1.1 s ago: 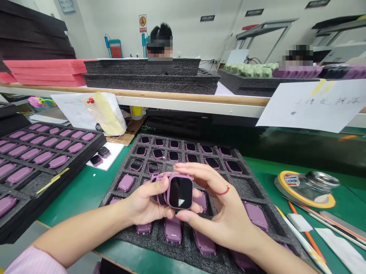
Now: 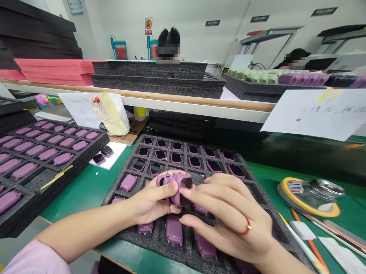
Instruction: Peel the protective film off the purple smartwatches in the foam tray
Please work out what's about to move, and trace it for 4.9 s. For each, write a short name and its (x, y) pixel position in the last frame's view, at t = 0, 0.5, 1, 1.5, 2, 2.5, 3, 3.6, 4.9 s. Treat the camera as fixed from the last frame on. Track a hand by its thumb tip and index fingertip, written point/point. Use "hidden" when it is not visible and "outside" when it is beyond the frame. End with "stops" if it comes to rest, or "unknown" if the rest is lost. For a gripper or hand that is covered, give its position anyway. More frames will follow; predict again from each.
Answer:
purple smartwatch: (182, 190) (184, 192) (197, 179) stops
purple smartwatch: (170, 187) (169, 192) (168, 179) (178, 189) (180, 193) (179, 191) (178, 190) (181, 194) hidden
purple smartwatch: (164, 184) (161, 187) (161, 182) (169, 190) (168, 192) (166, 192) (167, 191) (166, 194) (179, 192)
purple smartwatch: (159, 183) (157, 182) (156, 184) (162, 191) (162, 193) (160, 193) (161, 194) (161, 196) (166, 197)
left hand: (179, 182)/(188, 178) (175, 171)/(194, 186) (172, 166)/(176, 169) (176, 167)/(182, 189) (179, 172)/(192, 186) (175, 168)/(187, 184) (177, 170)/(184, 185) (181, 172)/(188, 190) (178, 168)/(185, 190)
right hand: (182, 213)/(181, 190) (180, 202)/(184, 177) (196, 178)/(196, 169) (181, 198)/(185, 197) (220, 164)/(223, 166) (208, 207)/(189, 201) (184, 209)/(179, 198) (177, 205)/(179, 177) (187, 191)/(188, 195)

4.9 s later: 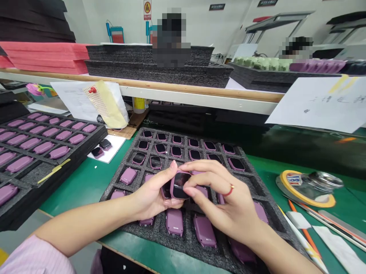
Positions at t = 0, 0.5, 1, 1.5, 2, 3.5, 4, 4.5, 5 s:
purple smartwatch: (181, 185) (182, 186) (182, 186) (184, 191) (208, 166) hidden (245, 184) stops
purple smartwatch: (167, 190) (168, 190) (168, 190) (169, 193) (169, 183) (182, 182) (183, 184) (185, 189) (180, 187)
left hand: (180, 161)/(187, 183) (180, 162)/(198, 181) (179, 161)/(193, 181) (180, 164)/(190, 189) (190, 171)/(183, 180) (177, 158)/(199, 176) (180, 159)/(199, 179) (187, 168)/(189, 184) (183, 160)/(187, 180)
right hand: (189, 184)/(190, 188) (214, 159)/(217, 154) (197, 202)/(184, 198) (176, 201)/(180, 174) (206, 175)/(205, 157) (222, 153)/(221, 158) (202, 202)/(188, 195) (175, 201)/(179, 172) (175, 199)/(178, 170)

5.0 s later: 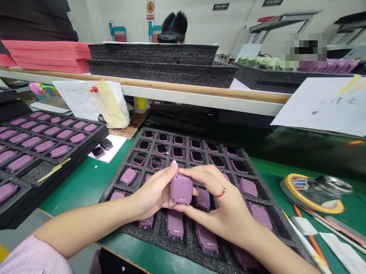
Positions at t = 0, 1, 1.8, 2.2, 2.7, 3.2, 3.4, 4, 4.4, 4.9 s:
purple smartwatch: (181, 190) hidden (176, 167) stops
purple smartwatch: (157, 162) (156, 163) (160, 146) (167, 186) (201, 158) (189, 183) (198, 193) (207, 198) (207, 198) (204, 199)
purple smartwatch: (161, 148) (161, 148) (156, 150) (159, 188) (195, 157) (183, 181) (191, 189) (198, 194) (198, 195) (195, 195)
purple smartwatch: (140, 158) (136, 159) (141, 144) (139, 143) (174, 171) (176, 181) (183, 187) (189, 192) stops
purple smartwatch: (144, 145) (144, 145) (142, 148) (140, 147) (173, 178) (170, 182) (175, 186) (179, 189) stops
left hand: (184, 162)/(188, 182) (145, 153)/(140, 156) (146, 143)/(144, 138) (149, 147)/(143, 145) (184, 151)/(186, 159) (185, 158)/(189, 177) (185, 162)/(196, 180) (207, 222)/(198, 183) (208, 224)/(201, 191) (207, 223)/(203, 190)
right hand: (176, 202)/(179, 172) (158, 170)/(154, 159) (153, 148)/(153, 141) (164, 194)/(157, 175) (189, 166)/(190, 150) (177, 188)/(173, 161) (174, 194)/(175, 160) (175, 204)/(185, 158) (176, 206)/(187, 157) (175, 202)/(188, 155)

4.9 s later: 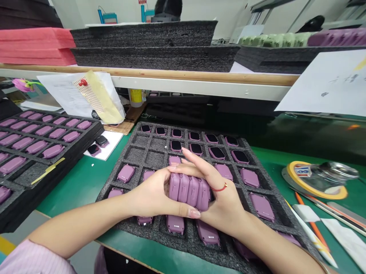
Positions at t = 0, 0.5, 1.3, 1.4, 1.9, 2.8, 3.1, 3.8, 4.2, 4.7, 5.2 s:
purple smartwatch: (203, 195) (201, 198) (208, 196) (208, 195) (209, 197) (197, 193) (200, 201) (206, 196) (190, 191) (189, 184) (184, 185)
purple smartwatch: (193, 192) (191, 197) (198, 192) (198, 192) (198, 194) (187, 191) (189, 198) (196, 194) (181, 186) (176, 183) (169, 184)
purple smartwatch: (184, 189) (181, 196) (188, 189) (187, 189) (188, 190) (177, 191) (179, 198) (186, 193) (174, 183) (167, 183) (161, 184)
purple smartwatch: (174, 186) (170, 196) (177, 187) (176, 187) (178, 186) (168, 189) (168, 198) (176, 195) (166, 181) (159, 182) (153, 182)
left hand: (206, 220)/(202, 185) (205, 220)/(207, 186) (212, 223)/(211, 179) (212, 223)/(212, 181) (197, 196)/(199, 174) (207, 219)/(194, 173) (202, 222)/(198, 185) (199, 215)/(203, 174) (203, 196)/(195, 171) (184, 172)/(195, 175) (172, 171)/(197, 177)
right hand: (173, 199)/(185, 149) (217, 167)/(191, 141) (174, 205)/(196, 144) (174, 204)/(194, 144) (175, 201)/(196, 145) (175, 217)/(189, 156) (216, 164)/(190, 143) (170, 209)/(186, 145) (174, 195)/(180, 148) (201, 169)/(203, 176) (178, 200)/(185, 163)

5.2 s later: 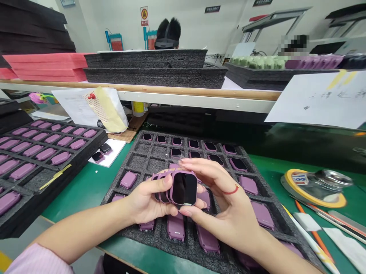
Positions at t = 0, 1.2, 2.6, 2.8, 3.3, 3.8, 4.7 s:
purple smartwatch: (184, 189) (186, 188) (172, 175) (171, 174) (169, 172) (172, 174) (183, 184)
purple smartwatch: (170, 188) (172, 186) (161, 178) (160, 177) (159, 175) (162, 177) (170, 187)
purple smartwatch: (162, 187) (165, 186) (157, 181) (156, 180) (155, 177) (157, 180) (163, 188)
orange stick tool: (311, 231) (311, 231) (311, 231) (311, 231) outside outside (250, 233)
left hand: (172, 175)/(195, 182) (179, 178)/(194, 181) (171, 165)/(177, 164) (165, 168)/(174, 164) (164, 167)/(173, 162) (169, 168)/(176, 164) (178, 171)/(185, 176)
right hand: (178, 203)/(184, 168) (188, 199)/(180, 171) (316, 148)/(287, 150) (316, 208)/(325, 221) (345, 197)/(350, 200) (335, 167)/(327, 170) (200, 206)/(194, 210)

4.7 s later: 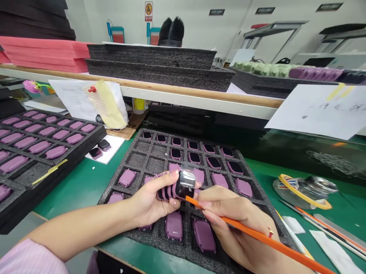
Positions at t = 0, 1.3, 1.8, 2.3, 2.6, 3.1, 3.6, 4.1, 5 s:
purple smartwatch: (185, 184) (185, 184) (182, 186) (186, 191) (183, 191) (185, 190) (184, 190) (182, 191) (152, 165)
purple smartwatch: (172, 187) (172, 186) (170, 186) (172, 191) (170, 191) (171, 190) (170, 189) (168, 194) (185, 201)
purple smartwatch: (165, 187) (165, 185) (163, 186) (165, 189) (163, 190) (164, 189) (163, 185) (163, 192) (176, 197)
purple smartwatch: (158, 186) (157, 184) (155, 186) (158, 188) (156, 188) (157, 187) (158, 183) (159, 187) (168, 194)
orange stick tool: (257, 236) (227, 229) (351, 235) (318, 236) stops
left hand: (181, 171)/(188, 176) (178, 171)/(189, 175) (176, 174)/(187, 171) (178, 178)/(191, 177) (176, 176)/(191, 177) (176, 176)/(190, 174) (181, 180)/(189, 174) (173, 166)/(196, 190) (196, 214)/(199, 206)
right hand: (204, 207)/(200, 212) (215, 226)/(193, 209) (272, 197)/(261, 174) (295, 194)/(283, 193) (213, 183)/(201, 173) (207, 173)/(213, 152) (191, 190)/(196, 173) (181, 202)/(186, 175) (162, 155)/(159, 150)

